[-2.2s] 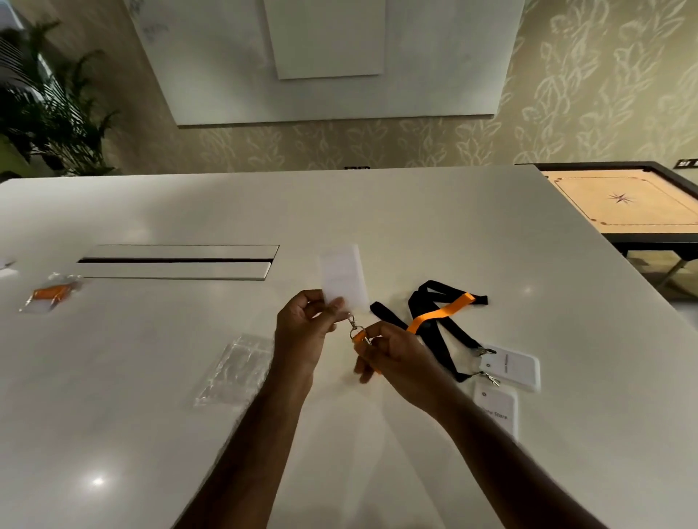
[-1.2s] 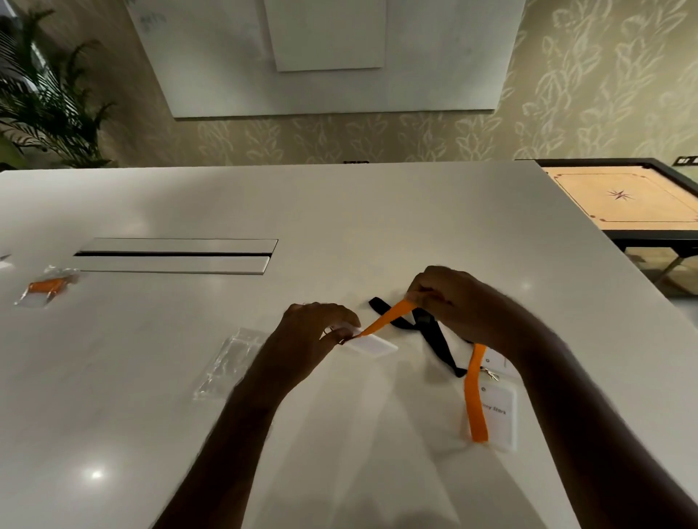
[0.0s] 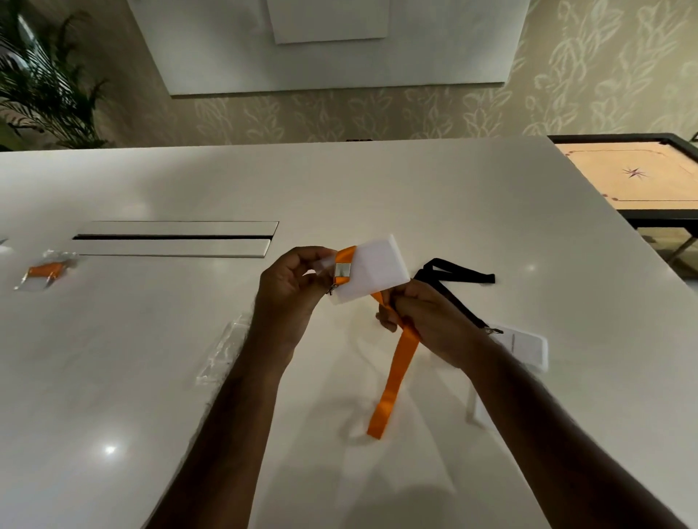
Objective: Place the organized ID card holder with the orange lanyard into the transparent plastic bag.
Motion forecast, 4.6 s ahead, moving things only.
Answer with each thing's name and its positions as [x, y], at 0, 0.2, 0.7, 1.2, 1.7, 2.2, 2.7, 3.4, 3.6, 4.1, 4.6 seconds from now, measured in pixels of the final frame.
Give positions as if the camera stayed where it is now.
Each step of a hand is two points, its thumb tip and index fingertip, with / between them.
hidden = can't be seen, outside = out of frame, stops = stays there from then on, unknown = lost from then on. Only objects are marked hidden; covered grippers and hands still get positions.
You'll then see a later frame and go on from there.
ID card holder with orange lanyard: [368, 268] [364, 264] [353, 259] [351, 266] [341, 266] [310, 251] [304, 242] [342, 288] [353, 297] [386, 327] [377, 315]
left hand: [337, 272]/[334, 251] [332, 270]/[329, 249] [321, 262]/[323, 248] [321, 269]/[325, 257] [309, 273]/[312, 263] [281, 258]/[283, 248] [277, 249]/[275, 237] [317, 281]/[323, 274] [331, 285]/[334, 279] [359, 309]/[369, 303] [348, 300]/[353, 286]
right hand: [393, 309]/[385, 310] [385, 298]/[372, 306] [361, 302]/[349, 303] [390, 286]/[377, 302] [418, 276]/[407, 295] [421, 296]/[416, 300] [406, 366]/[395, 368] [397, 265]/[390, 251] [387, 257]/[370, 251] [416, 190]/[404, 177] [397, 277]/[388, 262]

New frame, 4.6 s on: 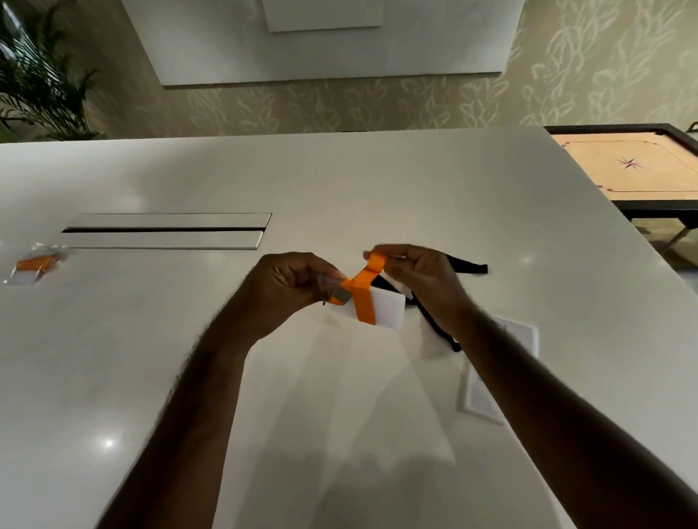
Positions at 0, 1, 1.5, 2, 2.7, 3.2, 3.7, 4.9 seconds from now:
ID card holder with orange lanyard: [366, 305] [354, 298] [361, 311] [356, 300] [357, 290] [352, 288] [350, 279] [312, 322]
left hand: [336, 290]/[341, 276] [332, 285]/[340, 281] [337, 299]/[344, 292] [330, 291]/[334, 280] [328, 287]/[334, 272] [323, 277]/[326, 270] [325, 287]/[318, 274] [223, 332]/[211, 327]
right hand: [386, 267]/[378, 252] [368, 282]/[358, 275] [377, 266]/[367, 257] [383, 276]/[361, 278] [357, 306]/[359, 296] [357, 303]/[352, 294] [356, 300]/[352, 298] [319, 318]/[322, 324]

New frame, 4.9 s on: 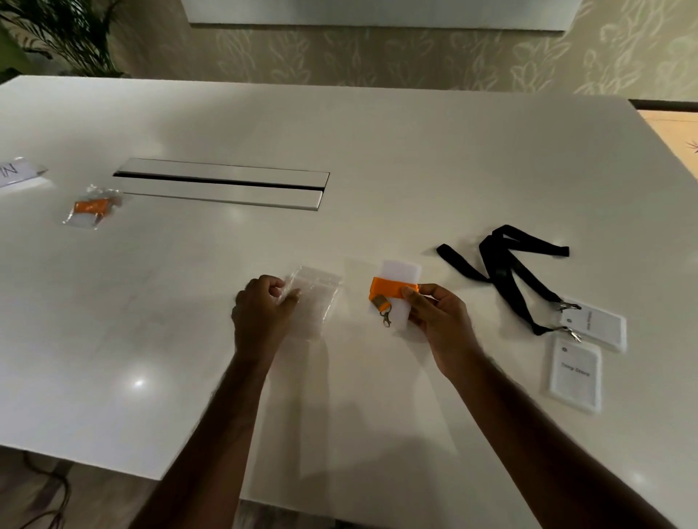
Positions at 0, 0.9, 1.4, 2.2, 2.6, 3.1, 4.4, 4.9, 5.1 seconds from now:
ID card holder with orange lanyard: [395, 292] [381, 272] [431, 260] [481, 272] [482, 281] [483, 292] [447, 304] [465, 298] [475, 293]
transparent plastic bag: [310, 301] [289, 293] [360, 304] [406, 299] [406, 300] [434, 301] [430, 291] [423, 289] [429, 286]
left hand: [297, 294]/[284, 288] [280, 276]/[282, 275] [360, 296]/[367, 293] [434, 335]/[410, 319] [414, 328]/[407, 330] [410, 320]/[405, 308] [418, 313]/[411, 315] [416, 313]/[420, 313] [423, 308]/[422, 311]
right hand: [404, 289]/[403, 295] [387, 282]/[385, 278] [429, 272]/[427, 258] [476, 282]/[471, 273] [476, 293]/[472, 278] [474, 303]/[472, 284] [440, 317]/[440, 296] [453, 303]/[450, 283] [461, 297]/[458, 281]

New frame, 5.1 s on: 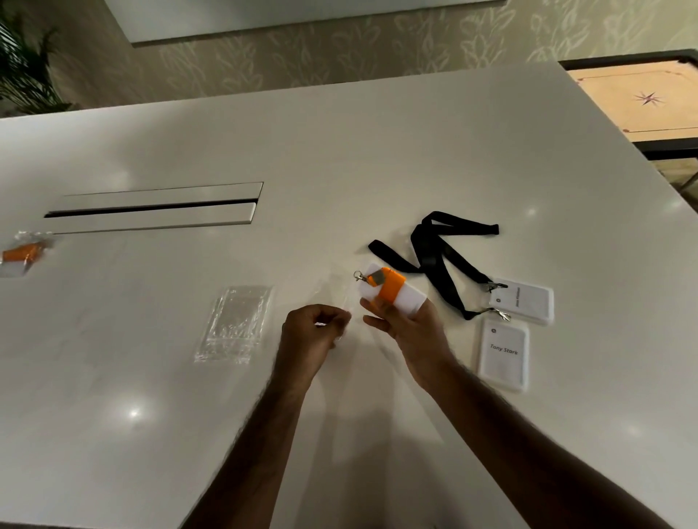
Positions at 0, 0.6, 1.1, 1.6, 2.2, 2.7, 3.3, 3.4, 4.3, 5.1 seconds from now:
ID card holder with orange lanyard: [392, 289] [391, 287] [376, 289] [370, 296] [383, 289] [373, 294] [395, 294] [392, 295] [380, 298] [375, 296]
left hand: [347, 311]/[346, 314] [347, 310]/[347, 303] [355, 304]/[352, 308] [356, 311]/[356, 313] [350, 305]/[355, 309] [350, 311]/[353, 314] [328, 316]/[330, 322] [327, 317]/[328, 324] [335, 307]/[333, 314] [357, 314]/[355, 315]
right hand: [376, 296]/[377, 279] [378, 290]/[383, 282] [362, 296]/[374, 293] [354, 305]/[375, 309] [365, 304]/[376, 289] [352, 311]/[372, 298] [376, 308]/[390, 293] [375, 309]/[389, 296] [362, 311]/[387, 287] [359, 301]/[381, 286]

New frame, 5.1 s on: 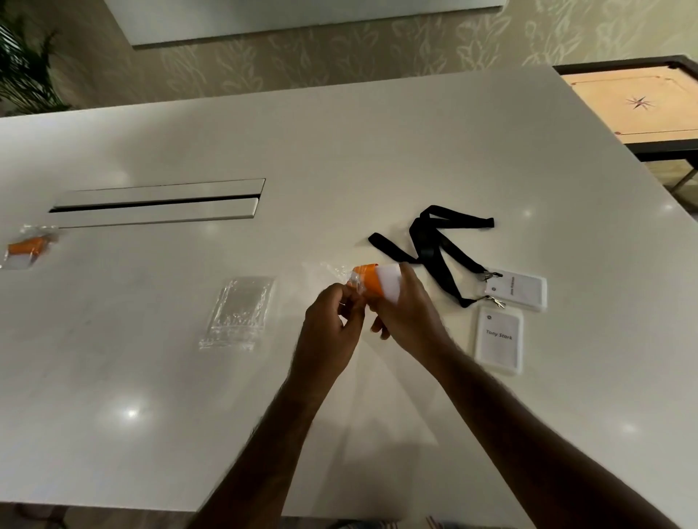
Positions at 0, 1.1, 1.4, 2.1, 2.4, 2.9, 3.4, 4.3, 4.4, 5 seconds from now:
ID card holder with orange lanyard: [375, 282] [363, 297] [362, 299] [358, 305] [356, 309] [352, 308] [351, 306] [357, 298] stops
transparent plastic bag: [338, 278] [347, 306] [348, 310] [341, 324] [349, 316] [348, 315] [349, 308] [357, 301] stops
left hand: [358, 300]/[356, 301] [352, 288]/[352, 280] [357, 287]/[356, 278] [366, 291]/[358, 287] [365, 284]/[358, 281] [361, 285]/[355, 281] [349, 270]/[348, 272] [329, 268]/[335, 264] [328, 269]/[331, 267] [332, 270]/[332, 275]
right hand: [360, 287]/[381, 274] [364, 296]/[372, 304] [364, 301]/[381, 308] [364, 305]/[381, 308] [365, 307]/[376, 310] [356, 308]/[370, 311] [367, 289]/[365, 284] [391, 277]/[386, 274] [390, 277]/[388, 275] [390, 269]/[389, 272]

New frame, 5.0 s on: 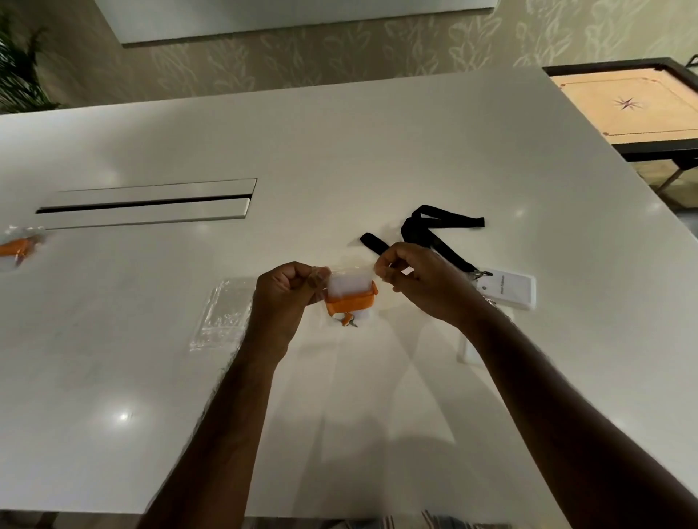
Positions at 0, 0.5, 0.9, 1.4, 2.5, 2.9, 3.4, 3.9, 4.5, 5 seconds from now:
ID card holder with orange lanyard: [350, 299] [356, 304] [362, 307] [374, 305] [239, 293] [132, 277] [54, 253] [26, 243] stops
transparent plastic bag: [350, 301] [356, 306] [362, 309] [374, 306] [238, 289] [131, 274] [53, 250] [26, 241] stops
left hand: [323, 270]/[323, 275] [336, 281]/[337, 279] [345, 281]/[345, 279] [350, 277]/[352, 276] [218, 292]/[218, 280] [107, 274]/[105, 262] [34, 257]/[27, 244] [14, 248]/[9, 241] [17, 251]/[10, 241] [11, 251]/[9, 239]
right hand: [381, 269]/[380, 272] [381, 275]/[380, 281] [386, 275]/[385, 281] [386, 287]/[388, 274] [245, 276]/[251, 267] [147, 263]/[151, 258] [67, 253]/[73, 245] [28, 247]/[32, 241] [17, 254]/[21, 252] [32, 259]/[39, 255]

